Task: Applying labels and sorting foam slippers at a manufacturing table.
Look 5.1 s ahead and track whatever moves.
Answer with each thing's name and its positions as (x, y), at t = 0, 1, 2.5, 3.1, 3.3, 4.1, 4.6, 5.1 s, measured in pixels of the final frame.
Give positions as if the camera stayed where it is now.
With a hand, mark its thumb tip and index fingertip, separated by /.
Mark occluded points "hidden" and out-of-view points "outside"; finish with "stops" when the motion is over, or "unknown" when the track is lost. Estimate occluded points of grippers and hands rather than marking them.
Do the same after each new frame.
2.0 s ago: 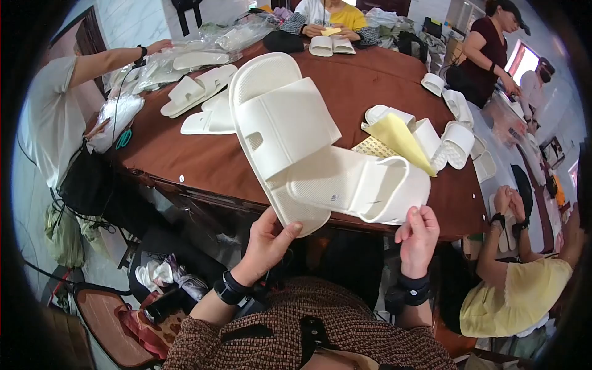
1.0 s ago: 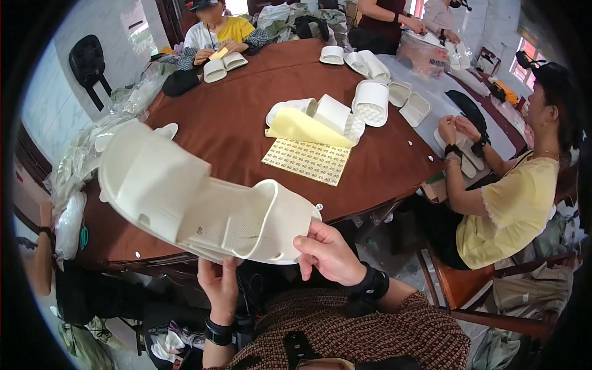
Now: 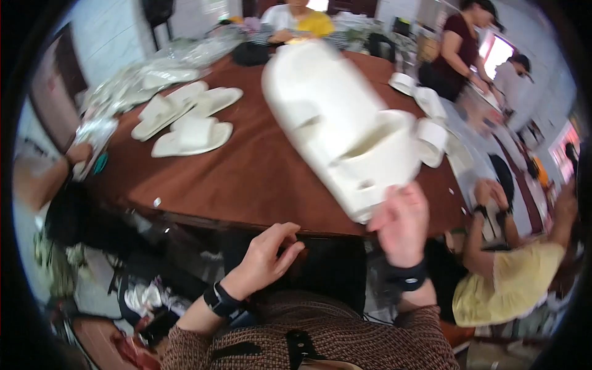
white foam slipper: (324, 116) (362, 130) stops
white foam slipper: (365, 157) (391, 144) stops
white foam slipper, size 38: (209, 105) (209, 105) (246, 127) (237, 145) (242, 150) (249, 182) stops
white foam slipper, size 40: (192, 138) (216, 148) (254, 173) (265, 169) (273, 172) (292, 184) stops
left hand: (299, 244)/(298, 228) (216, 148)/(210, 132) (229, 130)/(231, 120) (231, 151)/(222, 143) (236, 160)/(225, 150) (250, 217)/(230, 186) (250, 218)/(244, 193) (273, 233)/(279, 214)
right hand: (392, 187)/(388, 181) (392, 217)/(385, 206) (271, 239)/(257, 216) (279, 202)/(266, 179) (289, 193)/(276, 176) (315, 191)/(304, 185) (319, 187)/(312, 181) (302, 192)/(296, 183)

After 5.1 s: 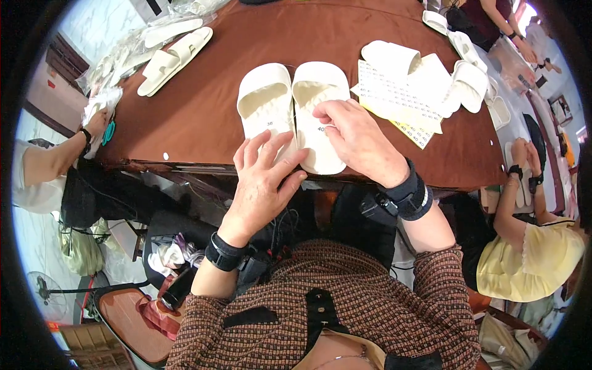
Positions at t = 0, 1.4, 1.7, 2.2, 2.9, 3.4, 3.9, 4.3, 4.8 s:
round size 40 sticker: (321, 129) (319, 129) hidden hidden hidden (320, 128) (331, 125) (335, 127) (339, 129)
right hand: (329, 126)/(321, 117) (326, 124)/(319, 112) (325, 122)/(319, 110) (325, 115)/(318, 107) (323, 120)/(315, 111) (328, 119)/(321, 109) (335, 117)/(328, 106) (336, 118)/(331, 113) (346, 116)/(338, 107)

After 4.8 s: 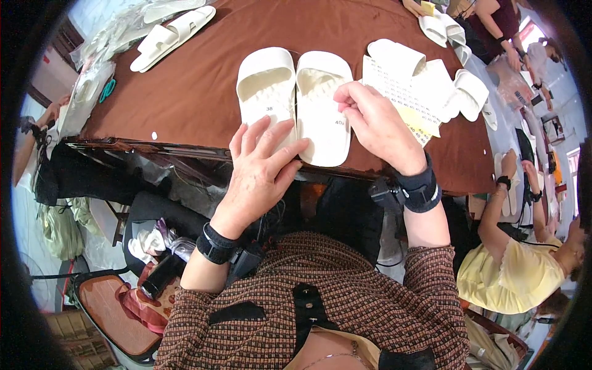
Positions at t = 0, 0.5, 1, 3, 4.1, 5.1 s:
white foam slipper, size 38: (267, 102) (267, 102) (267, 102) (242, 85) (278, 94) (403, 71)
white foam slipper, size 40: (324, 107) (324, 107) (324, 107) (337, 112) (341, 140) (433, 87)
round size 40 sticker: (339, 122) hidden hidden (335, 156) (353, 191) hidden
left hand: (291, 164)/(303, 143) (290, 164)/(301, 143) (288, 165)/(301, 142) (243, 148)/(250, 142) (257, 153)/(266, 149) (171, 112)/(175, 99)
right hand: (347, 109)/(341, 99) (347, 154)/(337, 135) (352, 150)/(341, 132) (380, 61)/(368, 38) (361, 95)/(332, 72) (459, 144)/(451, 144)

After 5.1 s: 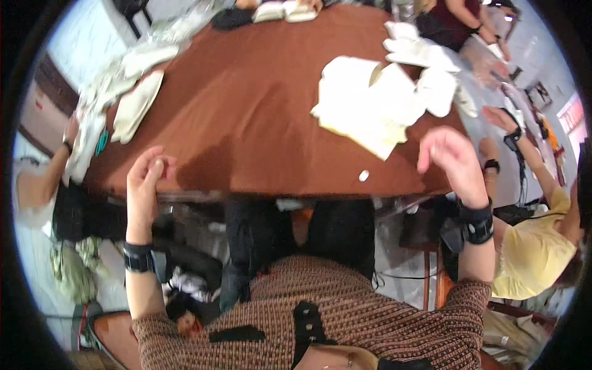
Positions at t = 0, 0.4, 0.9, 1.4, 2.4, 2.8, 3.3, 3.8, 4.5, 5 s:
left hand: (159, 161)/(161, 149) (178, 250)/(184, 250) (234, 297)/(243, 296) (224, 321)/(235, 320) (234, 317)/(250, 323) (227, 314)/(241, 321) (226, 290)/(230, 303) (174, 266)/(176, 266) (116, 140)/(123, 146) (116, 133)/(118, 129)
right hand: (431, 148)/(424, 151) (386, 277)/(383, 263) (387, 288)/(382, 284) (389, 295)/(384, 292) (412, 309)/(406, 310) (429, 299)/(423, 302) (423, 293)/(417, 296) (372, 225)/(365, 228) (407, 234)/(395, 229) (473, 157)/(462, 143)

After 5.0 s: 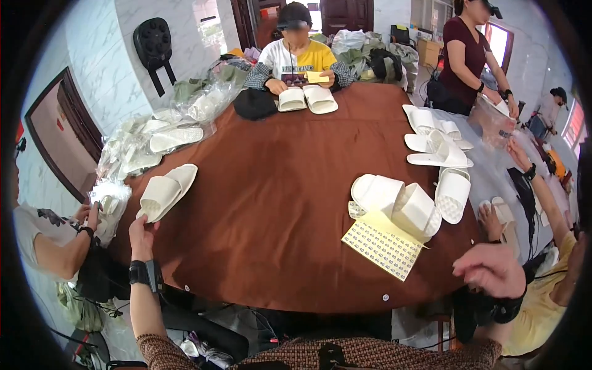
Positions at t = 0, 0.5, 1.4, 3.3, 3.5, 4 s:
white foam slipper, size 45: (162, 197) (221, 196) (231, 261) (260, 243) stops
white foam slipper: (179, 182) (270, 167) (354, 221) (310, 239) stops
round size 40 sticker: hidden hidden (336, 278) (328, 264) (327, 264) (319, 268)
left hand: (144, 215)/(146, 210) (177, 218)/(184, 206) (168, 221)/(171, 219) (286, 301)/(286, 275) (304, 302)/(309, 280) (308, 301)/(311, 280)
right hand: (467, 276)/(459, 266) (377, 196)/(362, 186) (390, 158)/(378, 164) (333, 259)/(322, 255) (331, 258)/(322, 254) (324, 262)/(313, 253)

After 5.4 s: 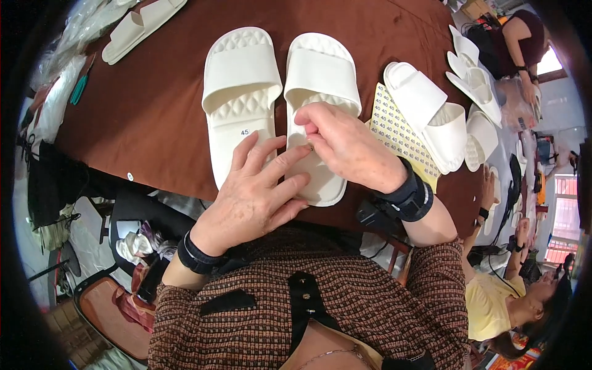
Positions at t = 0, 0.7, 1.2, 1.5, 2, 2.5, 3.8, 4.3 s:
left hand: (295, 205)/(303, 181) (308, 193)/(316, 168) (288, 190)/(297, 174) (292, 185)/(301, 167) (294, 186)/(301, 171) (279, 187)/(289, 172) (282, 177)/(293, 159) (203, 146)/(210, 133)

